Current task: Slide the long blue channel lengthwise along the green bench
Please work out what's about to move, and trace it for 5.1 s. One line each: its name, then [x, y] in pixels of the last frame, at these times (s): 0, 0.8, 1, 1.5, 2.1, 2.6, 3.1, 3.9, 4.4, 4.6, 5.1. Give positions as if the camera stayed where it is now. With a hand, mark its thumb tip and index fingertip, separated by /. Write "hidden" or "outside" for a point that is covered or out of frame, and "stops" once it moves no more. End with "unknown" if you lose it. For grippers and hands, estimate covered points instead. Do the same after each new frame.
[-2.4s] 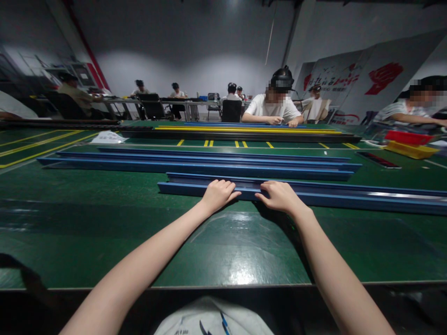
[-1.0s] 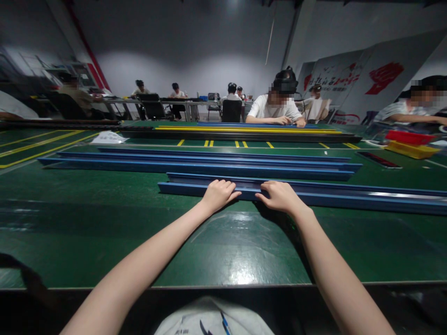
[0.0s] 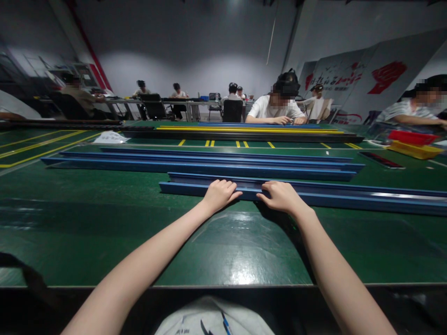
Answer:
right hand: [258, 194]/[263, 195] [251, 195]/[254, 194] [251, 195]/[252, 193] [253, 192]/[256, 195] [258, 192]/[261, 195] [264, 192]/[267, 196] [262, 193]/[265, 195] stops

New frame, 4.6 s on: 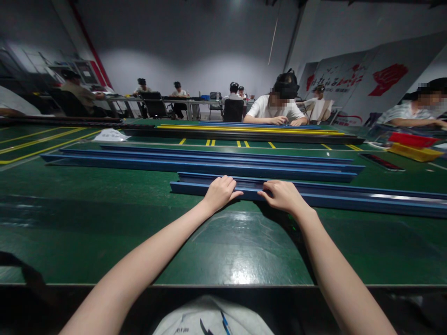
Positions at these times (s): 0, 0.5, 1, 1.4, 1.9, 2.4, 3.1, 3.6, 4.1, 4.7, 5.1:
left hand: [243, 194]/[232, 189] [243, 194]/[232, 189] [243, 194]/[232, 188] [243, 194]/[232, 188] [243, 194]/[232, 189] [243, 194]/[232, 190] [243, 193]/[231, 191] [242, 192]/[232, 190] [242, 193]/[233, 191] [242, 193]/[232, 191] [238, 186]/[229, 189]
right hand: [259, 192]/[264, 194] [259, 192]/[264, 194] [259, 192]/[264, 194] [259, 192]/[264, 194] [258, 193]/[263, 195] [253, 197]/[253, 191] [252, 193]/[255, 193] [255, 191]/[258, 193] [262, 192]/[266, 195] [258, 193]/[262, 194] [252, 196]/[256, 194]

